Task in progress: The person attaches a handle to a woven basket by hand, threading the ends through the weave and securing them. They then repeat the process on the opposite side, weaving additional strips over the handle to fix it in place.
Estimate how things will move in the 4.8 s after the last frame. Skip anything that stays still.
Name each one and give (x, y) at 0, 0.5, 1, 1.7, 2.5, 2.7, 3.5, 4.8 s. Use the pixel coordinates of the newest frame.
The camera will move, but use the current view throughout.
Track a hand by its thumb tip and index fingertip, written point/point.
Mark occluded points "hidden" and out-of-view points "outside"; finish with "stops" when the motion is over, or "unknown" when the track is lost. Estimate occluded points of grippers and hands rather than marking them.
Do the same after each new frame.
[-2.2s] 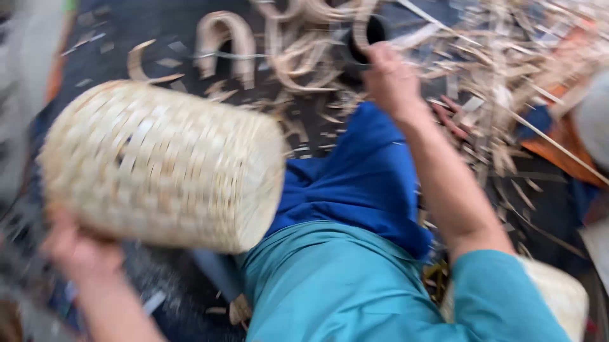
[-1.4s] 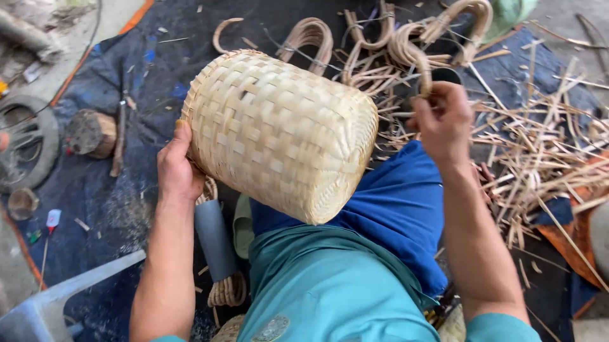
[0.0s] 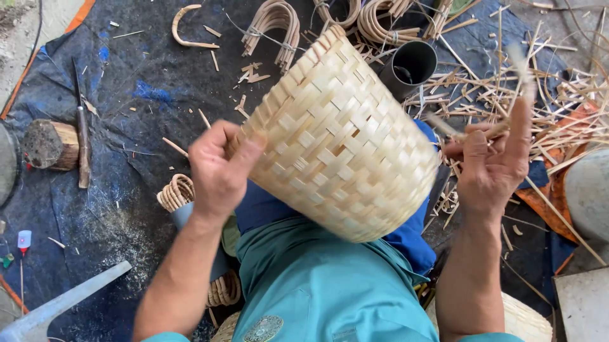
woven bamboo basket: (338, 141) (339, 172) (327, 169) (325, 172) (330, 172) (324, 169) (327, 154) (305, 191)
U-shaped rattan handle: (509, 114) (468, 119) (414, 126) (432, 122) (422, 148) (449, 129) (441, 82) (564, 104)
left hand: (261, 140)/(254, 149) (280, 200)/(299, 172) (282, 200)/(300, 167) (282, 198)/(297, 172) (286, 211)/(304, 182) (257, 193)/(272, 176) (237, 131)/(244, 127) (262, 140)/(252, 138)
right hand: (477, 135)/(507, 108) (389, 164)/(410, 123) (336, 185)/(372, 127) (351, 177)/(392, 113) (332, 198)/(379, 130) (362, 175)/(405, 113) (423, 107)/(395, 106) (579, 80)/(555, 61)

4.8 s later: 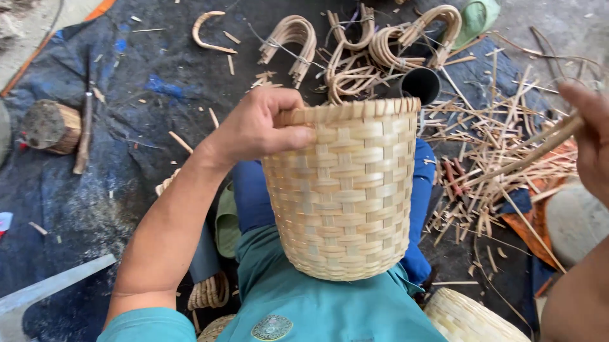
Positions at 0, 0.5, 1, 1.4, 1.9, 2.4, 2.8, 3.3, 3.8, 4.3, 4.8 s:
U-shaped rattan handle: (561, 135) (560, 34) (451, 76) (371, 106) (361, 108) (357, 107) (361, 108) (360, 106) (360, 107) (363, 110) (362, 114)
left hand: (309, 136)/(296, 134) (315, 133)/(308, 131) (326, 138)/(319, 131) (326, 132)/(326, 124) (325, 131)/(324, 123) (325, 129)/(325, 117) (323, 130)/(321, 117) (323, 130)/(320, 119) (322, 130)/(321, 118) (322, 136)/(320, 124) (322, 139)/(318, 129)
right hand: (574, 116)/(555, 99) (565, 68)/(543, 66) unknown

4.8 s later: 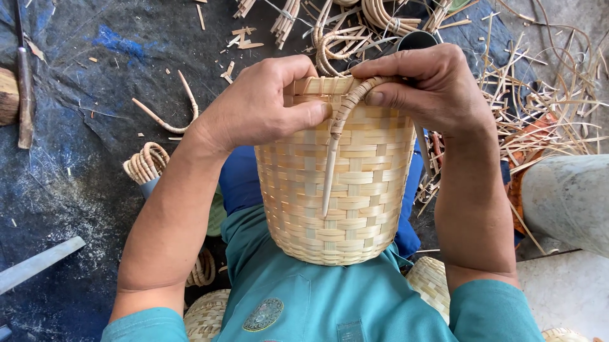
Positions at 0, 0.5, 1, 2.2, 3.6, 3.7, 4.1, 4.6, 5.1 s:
woven bamboo basket: (334, 173) (334, 170) (337, 164) (343, 160) (349, 166) (348, 166) (343, 164) (371, 179) (356, 161)
U-shaped rattan handle: (367, 84) (368, 82) (369, 79) (411, 48) (394, 80) (393, 82) (384, 104) (391, 97) (372, 96)
left hand: (322, 111)/(316, 99) (324, 109)/(320, 93) (301, 164)/(293, 139) (335, 197)/(318, 166) (351, 228)/(326, 205) (353, 228)/(325, 204) (356, 225)/(325, 208) (381, 121)/(379, 69) (357, 85)/(348, 73)
right hand: (371, 97)/(361, 70) (370, 93)/(362, 69) (375, 86)/(368, 66) (435, 49)/(432, 47) (396, 91)/(390, 78) (395, 94)/(389, 80) (391, 111)/(389, 98) (412, 106)/(411, 86) (386, 165)/(378, 159)

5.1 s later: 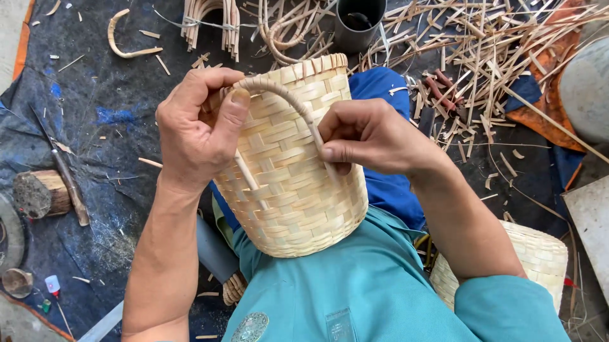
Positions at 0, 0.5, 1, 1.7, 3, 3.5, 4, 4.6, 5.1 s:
woven bamboo basket: (288, 160) (288, 161) (289, 170) (284, 173) (297, 163) (305, 160) (305, 144) (312, 137) (310, 142)
U-shaped rattan handle: (276, 90) (275, 89) (278, 81) (223, 98) (265, 92) (272, 73) (249, 74) (258, 70) (256, 77)
left hand: (247, 91)/(240, 81) (249, 91)/(243, 83) (245, 92)/(247, 84) (190, 122)/(239, 93) (244, 103)/(261, 75) (254, 90)/(267, 60) (336, 196)/(320, 173) (349, 193)/(326, 172) (346, 194)/(320, 176)
right hand: (326, 150)/(323, 144) (320, 157)/(326, 148) (322, 126)/(323, 97) (243, 104)/(248, 86) (279, 105)/(294, 92) (282, 92)/(313, 89) (272, 95)/(299, 90) (278, 96)/(302, 92) (277, 99)/(301, 93)

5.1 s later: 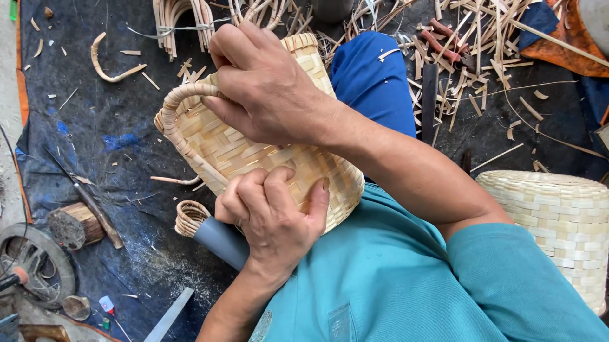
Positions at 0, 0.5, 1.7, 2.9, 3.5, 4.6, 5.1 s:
woven bamboo basket: (266, 141) (269, 139) (252, 158) (282, 138) (277, 146) (272, 140) (271, 136)
U-shaped rattan handle: (186, 91) (185, 90) (180, 92) (225, 190) (219, 204) (216, 189) (215, 187)
left hand: (322, 183)/(287, 172) (322, 180)/(288, 171) (196, 105)/(163, 64) (270, 225)/(206, 169) (227, 196)/(224, 178) (277, 216)/(244, 210) (274, 211)/(244, 211)
right hand: (218, 106)/(239, 94) (218, 105)/(240, 93) (223, 112)/(241, 100) (305, 31)/(296, 39) (308, 58)/(297, 51) (282, 50)/(273, 56) (285, 49)/(271, 52)

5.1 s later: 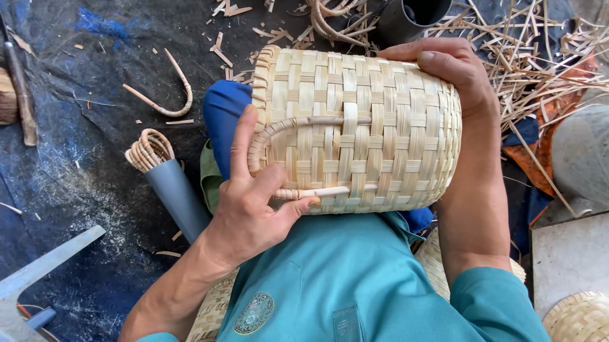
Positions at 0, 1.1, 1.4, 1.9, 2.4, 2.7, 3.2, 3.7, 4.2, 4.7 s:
woven bamboo basket: (357, 131) (357, 131) (366, 124) (375, 128) (364, 118) (363, 118) (362, 119) (364, 118) (367, 117) (375, 129)
U-shaped rattan handle: (260, 144) (256, 147) (271, 151) (292, 151) (266, 122) (264, 122) (263, 122) (263, 123) (267, 125) (278, 150)
left hand: (313, 201)/(282, 186) (308, 204)/(283, 188) (315, 217)/(279, 155) (307, 179)/(295, 129) (309, 168)/(263, 96) (310, 169)/(258, 96) (309, 172)/(260, 103) (309, 175)/(262, 105) (312, 176)/(264, 105) (316, 201)/(270, 124)
right hand: (425, 68)/(393, 58) (428, 68)/(394, 60) (445, 73)/(415, 62) (460, 66)/(425, 67) (456, 26)/(414, 44) (454, 32)/(416, 44) (454, 37)/(421, 45) (453, 39)/(418, 45) (457, 38)/(428, 44) (479, 48)/(439, 52)

